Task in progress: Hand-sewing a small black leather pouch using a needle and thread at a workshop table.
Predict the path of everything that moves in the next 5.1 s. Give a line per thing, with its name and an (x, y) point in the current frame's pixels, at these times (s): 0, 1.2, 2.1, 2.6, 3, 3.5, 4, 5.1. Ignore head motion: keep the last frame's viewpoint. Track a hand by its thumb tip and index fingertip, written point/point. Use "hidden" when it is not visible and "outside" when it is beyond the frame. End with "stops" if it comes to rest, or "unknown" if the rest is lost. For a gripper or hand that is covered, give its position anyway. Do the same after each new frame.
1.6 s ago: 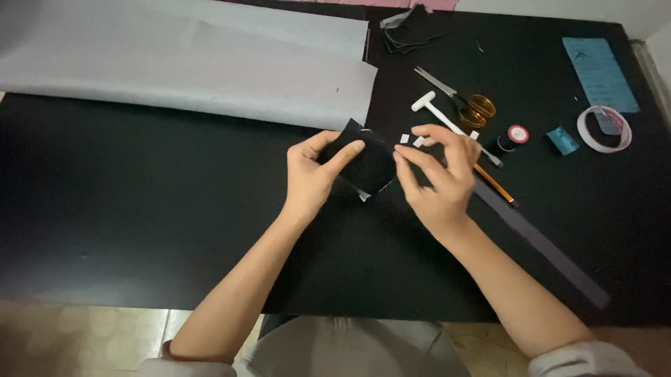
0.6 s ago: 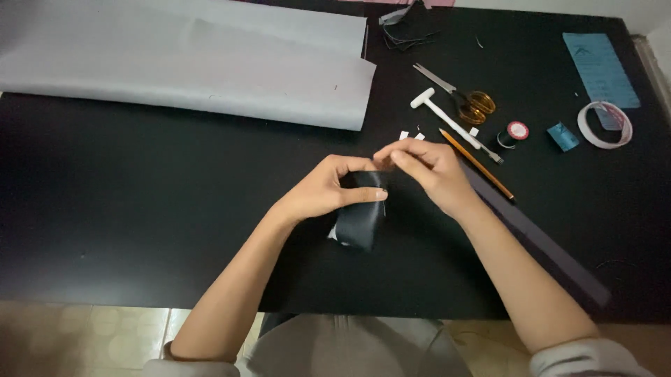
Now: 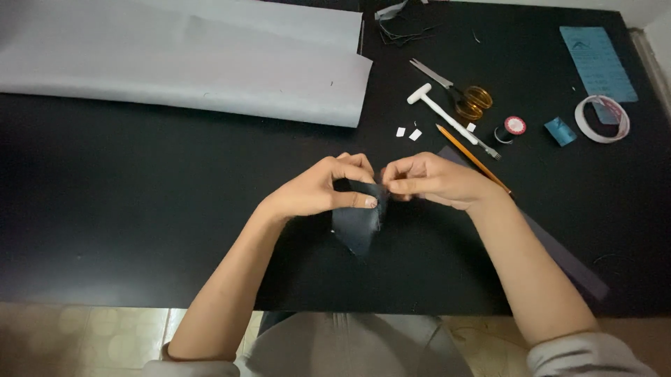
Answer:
small black leather pouch with gray lining: (358, 213) (359, 211) (356, 192) (360, 196) (357, 198) stops
sewing needle with black thread: (383, 186) hidden hidden (386, 161) (389, 166) (392, 175) stops
left hand: (378, 207)/(382, 200) (384, 198)/(384, 188) (371, 179)/(373, 178) (382, 182)/(383, 179) (382, 178)/(381, 177) (380, 184)/(382, 181) stops
right hand: (389, 186)/(385, 195) (504, 80)/(497, 87) (559, 68)/(555, 74) (387, 159)/(382, 157) (389, 173)/(384, 172) (390, 182)/(392, 179) (384, 177)/(385, 183) (386, 176)/(386, 180)

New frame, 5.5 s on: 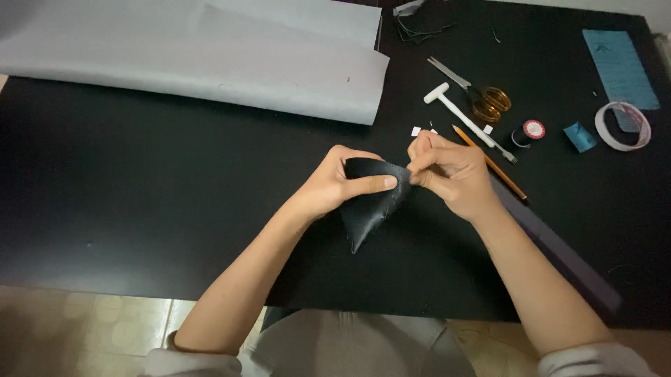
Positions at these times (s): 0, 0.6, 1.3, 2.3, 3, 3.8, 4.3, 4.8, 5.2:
small black leather pouch with gray lining: (371, 200) (372, 196) (371, 192) (350, 143) (349, 131) (326, 126) (379, 154) stops
sewing needle with black thread: (409, 174) (408, 172) hidden hidden hidden hidden (407, 146) (400, 147) (399, 150)
left hand: (396, 180)/(394, 185) (394, 177)/(389, 181) (394, 175)/(389, 177) (366, 135)/(363, 144) (370, 145)/(371, 147) (322, 105)/(326, 116) (395, 147)/(392, 141) (394, 149)/(393, 141) (395, 153)/(393, 142)
right hand: (400, 175)/(401, 179) (400, 168)/(404, 178) (397, 174)/(403, 182) (386, 171)/(390, 189) (482, 109)/(471, 123) (548, 92)/(541, 95) (411, 150)/(409, 148) (412, 154)/(403, 148) (408, 158)/(404, 151)

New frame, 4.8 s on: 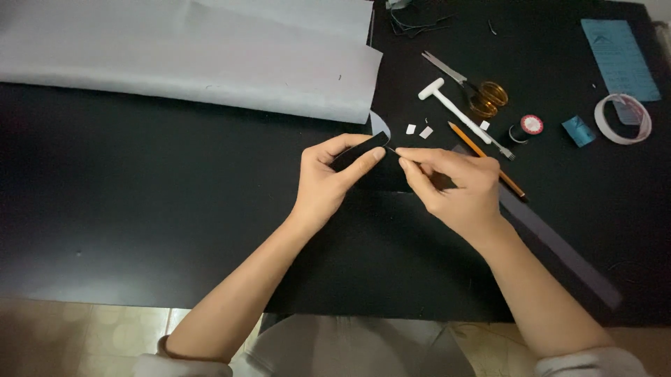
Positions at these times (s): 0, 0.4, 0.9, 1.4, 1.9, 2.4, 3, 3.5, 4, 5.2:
small black leather pouch with gray lining: (371, 159) (372, 160) (372, 158) (370, 156) (363, 148) (364, 154) (369, 160) (367, 154) (378, 171) (370, 189)
sewing needle with black thread: (392, 150) (391, 153) (391, 155) (389, 154) (391, 159) (395, 160) (397, 149) (394, 153) (398, 166) (408, 166)
left hand: (386, 151)/(385, 143) (387, 156)/(386, 144) (389, 156)/(383, 147) (385, 156)/(380, 146) (382, 165)/(386, 158) (386, 171)/(388, 170) (370, 146)/(371, 142) (384, 155)/(376, 144) (381, 163)/(383, 152) (388, 180)/(384, 172)
right hand: (404, 156)/(395, 150) (401, 160)/(396, 153) (404, 161)/(396, 155) (403, 163)/(395, 153) (403, 163)/(393, 160) (400, 160)/(394, 165) (409, 152)/(408, 159) (403, 157)/(406, 165) (430, 138)/(417, 130) (411, 166)/(415, 172)

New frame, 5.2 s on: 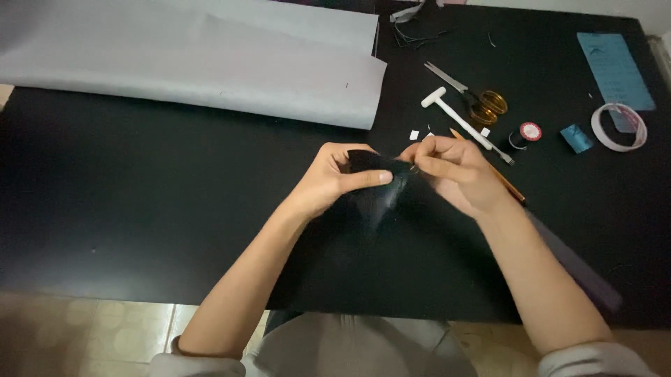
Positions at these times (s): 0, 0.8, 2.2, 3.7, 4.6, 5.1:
small black leather pouch with gray lining: (377, 188) (367, 182) (384, 157) (395, 177) stops
scissors with amber handles: (468, 92) (468, 92) (468, 92) (471, 94) (461, 231) (453, 220)
sewing needle with black thread: (413, 168) (405, 154) hidden (467, 223) stops
left hand: (394, 180)/(391, 172) (392, 163)/(387, 165) (385, 174)/(402, 163) (414, 170)/(410, 165) (410, 163)/(406, 163) (410, 164)/(409, 162)
right hand: (416, 168)/(420, 174) (417, 148)/(412, 155) (621, 68)/(610, 73) (479, 112)/(495, 106) (461, 256)/(492, 250) (454, 250)/(475, 239)

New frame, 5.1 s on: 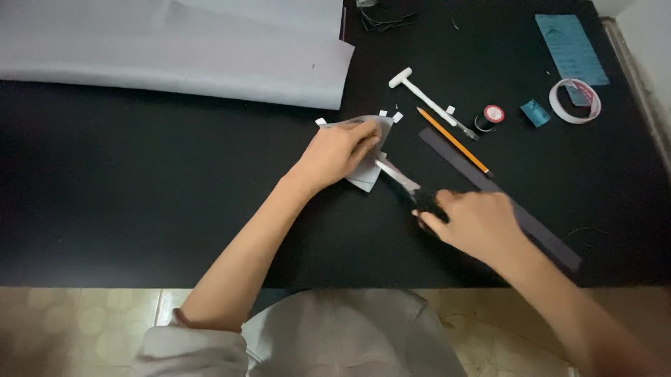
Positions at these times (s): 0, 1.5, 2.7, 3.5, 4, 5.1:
small black leather pouch with gray lining: (366, 153) (365, 155) (360, 98) (360, 108) stops
scissors with amber handles: (418, 193) (424, 201) hidden (404, 94) stops
left hand: (375, 140)/(375, 139) (372, 144)/(373, 141) (351, 121)/(344, 110) (354, 130)/(349, 128) (364, 132)/(363, 135) (363, 127)/(360, 131)
right hand: (423, 222)/(443, 212) (437, 225)/(449, 232) (402, 94)/(392, 105) (392, 108)/(391, 126) (385, 114)/(389, 126) (375, 123)/(374, 134)

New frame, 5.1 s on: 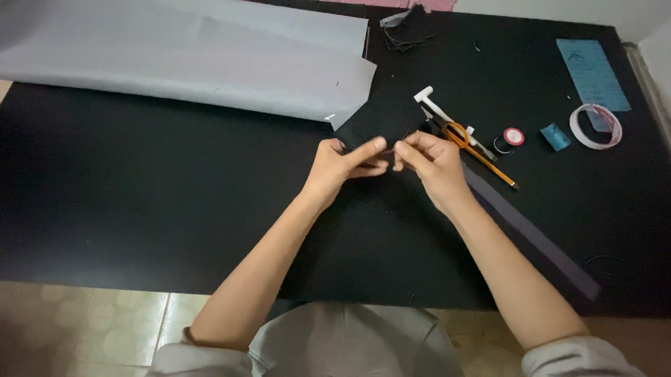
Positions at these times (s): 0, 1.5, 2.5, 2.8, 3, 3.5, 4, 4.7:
small black leather pouch with gray lining: (380, 125) (365, 166) (397, 134) (389, 141) (385, 143) (399, 122) (393, 126) (383, 132)
left hand: (386, 146)/(382, 149) (368, 149)/(368, 144) (382, 142)/(376, 132) (368, 153)/(365, 147) (361, 155)/(358, 151) (372, 139)/(373, 130) (369, 137)/(372, 127) (378, 154)/(375, 147)
right hand: (398, 142)/(395, 153) (396, 144)/(397, 133) (429, 129)/(427, 138) (413, 133)/(413, 144) (412, 136)/(412, 154) (434, 132)/(423, 142) (420, 137)/(414, 155) (412, 138)/(408, 156)

